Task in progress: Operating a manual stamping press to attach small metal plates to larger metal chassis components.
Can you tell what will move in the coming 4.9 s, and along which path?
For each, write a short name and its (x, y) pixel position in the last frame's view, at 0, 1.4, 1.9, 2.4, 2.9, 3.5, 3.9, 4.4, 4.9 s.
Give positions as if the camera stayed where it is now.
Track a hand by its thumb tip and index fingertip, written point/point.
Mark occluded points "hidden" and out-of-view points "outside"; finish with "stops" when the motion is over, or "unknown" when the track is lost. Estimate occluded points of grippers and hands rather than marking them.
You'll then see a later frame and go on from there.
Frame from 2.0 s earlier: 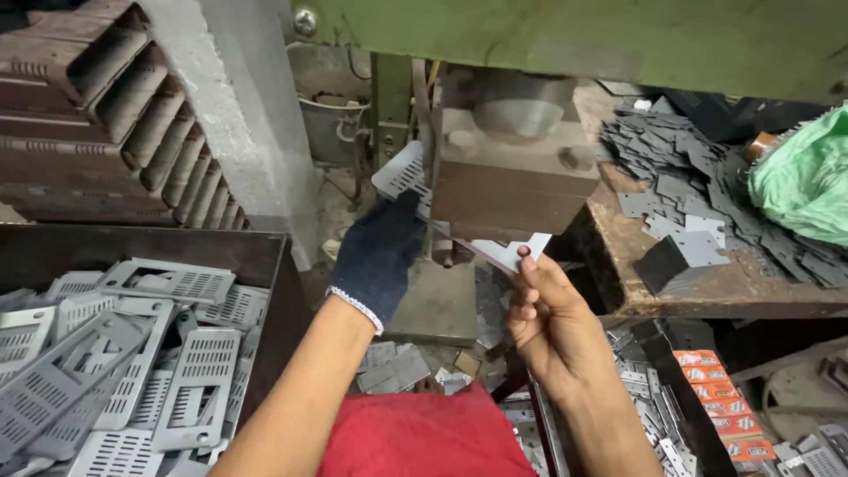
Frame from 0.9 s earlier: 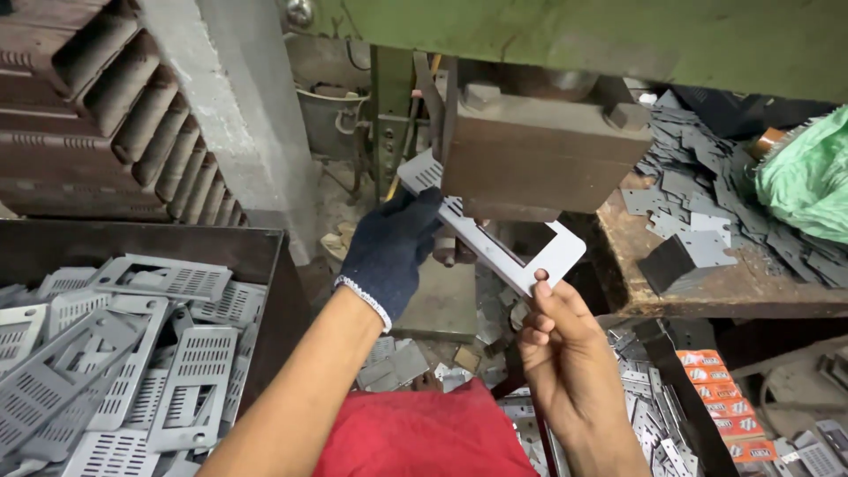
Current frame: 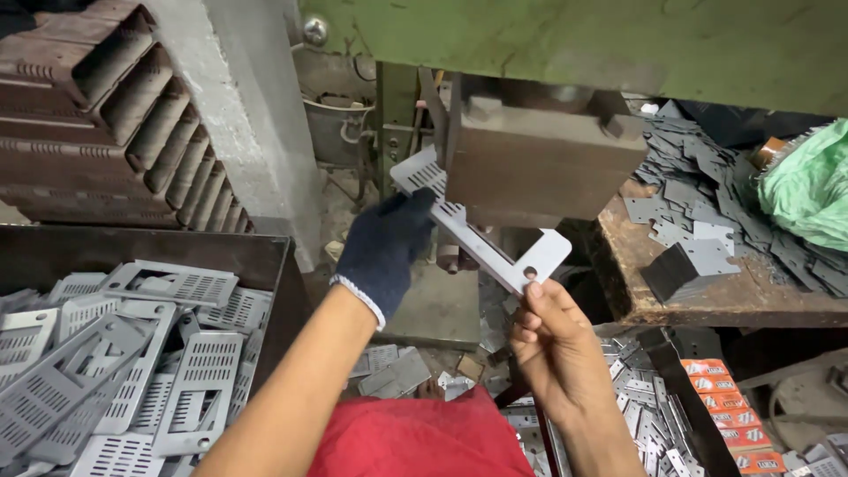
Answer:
slotted grey metal chassis panel: (477, 228) hidden (381, 409) (434, 342) (438, 360) (439, 361) (441, 359) (455, 355) (514, 263)
small grey notched metal plate: (709, 257) (712, 246) (608, 249) (440, 381) (431, 391) (431, 393) (433, 391) (446, 385) (511, 270)
left hand: (426, 197)/(432, 199) (435, 365)/(438, 372) (387, 426)/(394, 426) (390, 396)/(406, 373) (397, 408)/(413, 387) (396, 411)/(409, 391) (396, 411)/(410, 390) (406, 397)/(424, 380) (466, 282)/(480, 272)
right hand: (537, 287)/(530, 283) (696, 263)/(764, 248) (612, 277)/(666, 240) (446, 423)/(491, 355) (471, 391)/(487, 348) (478, 373)/(469, 358) (478, 373)/(471, 356) (493, 369)/(487, 356) (566, 255)/(558, 251)

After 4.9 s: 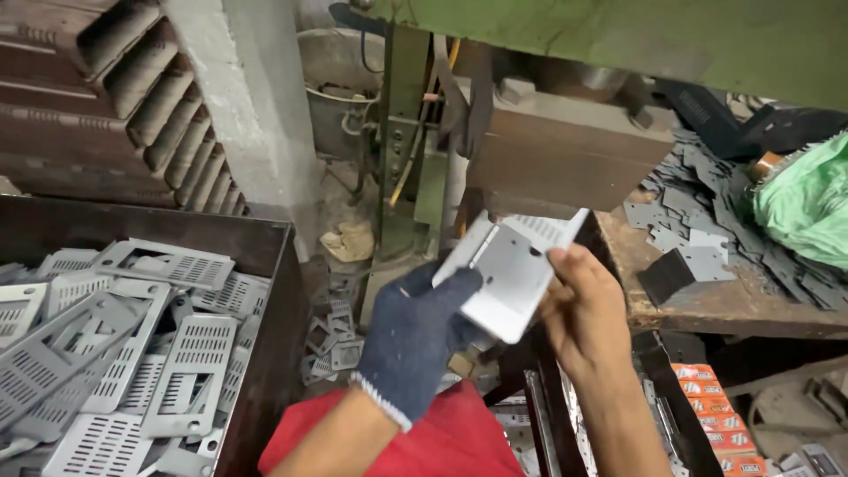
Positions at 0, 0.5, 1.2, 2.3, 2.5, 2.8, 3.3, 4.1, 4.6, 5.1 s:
slotted grey metal chassis panel: (514, 262) (483, 259) (488, 255) (495, 256) (497, 250) hidden hidden hidden hidden hidden
small grey notched metal plate: (511, 269) (490, 267) (496, 263) (505, 256) (508, 251) hidden hidden hidden hidden hidden
slotted grey metal chassis panel: (191, 374) (191, 374) (191, 374) (191, 374) (191, 374) (191, 374) (198, 358) (153, 312) (304, 298) (362, 410)
left hand: (468, 279)/(482, 269) (456, 276)/(463, 264) (462, 282)/(448, 241) (473, 269)/(459, 230) (466, 278)/(465, 243) (392, 311)/(392, 285) (229, 373)/(210, 361) (151, 312)/(186, 294) (317, 323)/(327, 299) (355, 424)/(369, 409)
right hand: (565, 257)/(556, 253) (532, 243)/(534, 243) (538, 234)/(537, 225) (552, 222)/(543, 212) (558, 267)/(560, 241) unknown

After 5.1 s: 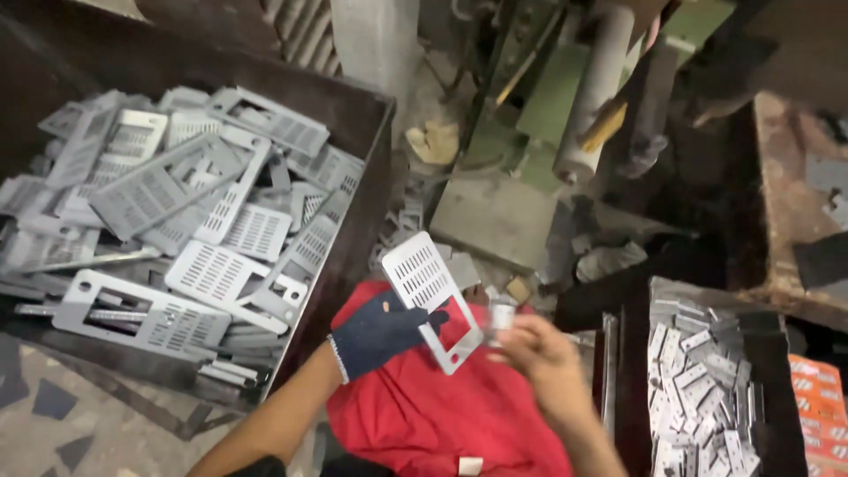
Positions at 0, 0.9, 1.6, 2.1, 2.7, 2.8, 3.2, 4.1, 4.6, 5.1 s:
slotted grey metal chassis panel: (432, 301) (413, 314) (466, 221) (495, 213) (599, 147) (642, 115) (661, 91) (672, 94) (666, 109) (636, 81)
small steel hinge: (501, 318) (428, 356) (499, 262) (527, 256) (622, 197) (655, 167) (672, 135) hidden hidden (638, 123)
left hand: (421, 311)/(436, 302) (403, 345)/(412, 342) (432, 259)/(446, 239) (451, 256)/(468, 246) (547, 200)/(557, 185) (579, 166)/(588, 151) (574, 156)/(611, 127) (566, 115)/(573, 107) (567, 119)/(572, 117) (523, 123)/(528, 92)
right hand: (510, 338)/(506, 327) (435, 363)/(434, 351) (552, 305)/(546, 288) (585, 302)/(574, 282) (691, 250)/(676, 235) (723, 220)/(709, 213) (751, 169)/(739, 163) (761, 176)/(750, 177) (783, 185)/(768, 190) (718, 166)/(703, 161)

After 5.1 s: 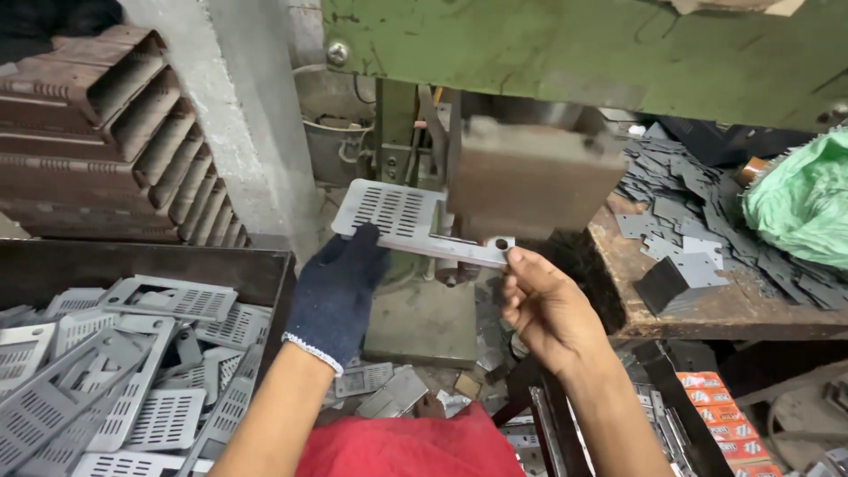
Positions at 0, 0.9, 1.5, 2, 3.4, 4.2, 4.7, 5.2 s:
slotted grey metal chassis panel: (424, 224) (376, 347) (382, 457) (416, 364) (422, 373) (425, 371) (464, 376) (508, 296)
small grey notched metal plate: (698, 270) (705, 264) (662, 242) (415, 399) (416, 403) (419, 402) (456, 409) (507, 307)
left hand: (378, 258)/(377, 235) (444, 352)/(439, 331) (447, 402)/(450, 387) (386, 415)/(397, 384) (386, 423)/(396, 389) (387, 420)/(401, 392) (419, 420)/(433, 389) (477, 323)/(487, 307)
right hand: (518, 257)/(510, 254) (690, 273)/(757, 261) (654, 262)/(713, 240) (431, 442)/(463, 364) (461, 380)/(454, 363) (464, 379)/(457, 359) (504, 384)/(500, 366) (552, 284)/(544, 271)

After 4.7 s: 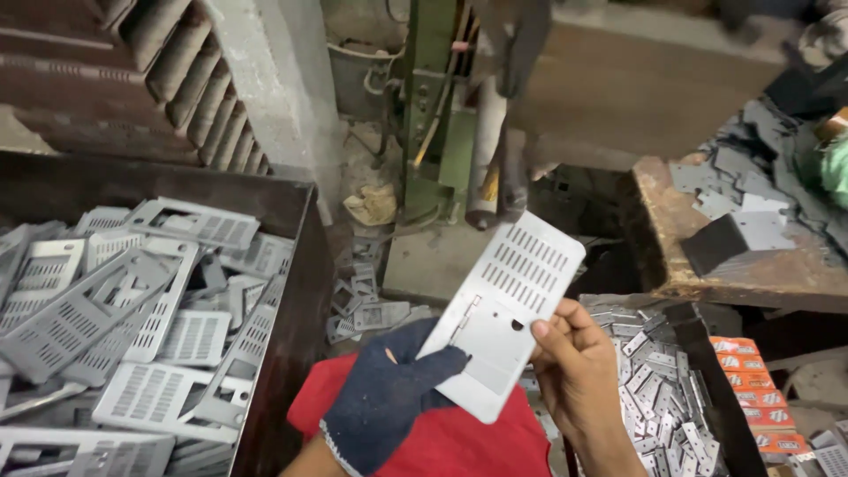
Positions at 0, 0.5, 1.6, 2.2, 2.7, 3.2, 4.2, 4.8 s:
slotted grey metal chassis panel: (501, 315) (559, 236) (535, 208) (526, 210) (532, 199) (530, 198) (533, 205) (542, 205)
small grey notched metal plate: (492, 347) (557, 247) (541, 215) (538, 215) (542, 203) (542, 202) (545, 203) (553, 203)
left hand: (457, 355)/(469, 326) (530, 261)/(538, 245) (522, 265)/(508, 212) (508, 243)/(504, 206) (508, 239)/(505, 199) (509, 227)/(512, 195) (511, 217)/(506, 180) (510, 227)/(508, 183)
right hand: (541, 326)/(537, 308) (607, 226)/(597, 212) (583, 189)/(577, 185) (580, 187)/(569, 182) (580, 176)/(580, 176) (582, 168)/(570, 160) (593, 149)/(583, 142) (601, 174)/(596, 161)

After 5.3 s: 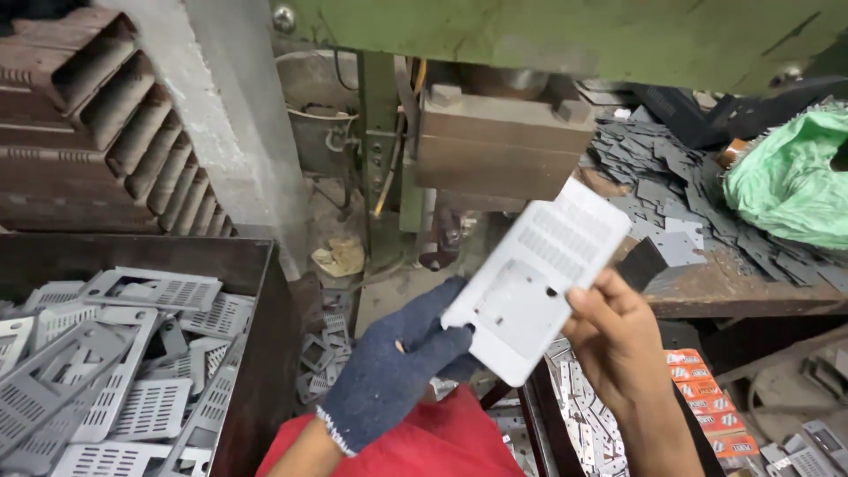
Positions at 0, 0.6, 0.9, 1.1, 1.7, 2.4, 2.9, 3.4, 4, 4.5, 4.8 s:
slotted grey metal chassis panel: (48, 387) (37, 391) (64, 387) (63, 378) (187, 401) (395, 362) (429, 398) (428, 427) (433, 448) (430, 446) (412, 403)
small steel hinge: hidden hidden hidden hidden hidden hidden hidden (582, 387) (472, 445) outside (431, 427)
left hand: (456, 329)/(457, 283) (134, 386)/(111, 373) (122, 391)/(116, 388) (155, 410)/(101, 394) (192, 396)/(218, 345) (383, 382)/(385, 362) (406, 462)/(409, 436) (400, 447)/(407, 429) (414, 472)/(422, 450) outside/(423, 461) (397, 431)/(405, 413)
right hand: (580, 294)/(576, 272) (405, 376)/(413, 370) (399, 391)/(406, 372) (408, 400)/(413, 380) (486, 346)/(478, 330) (487, 370)/(479, 365) (589, 382)/(608, 383) (590, 390)/(591, 394) (492, 456)/(487, 442) outside (475, 445)/(481, 426)

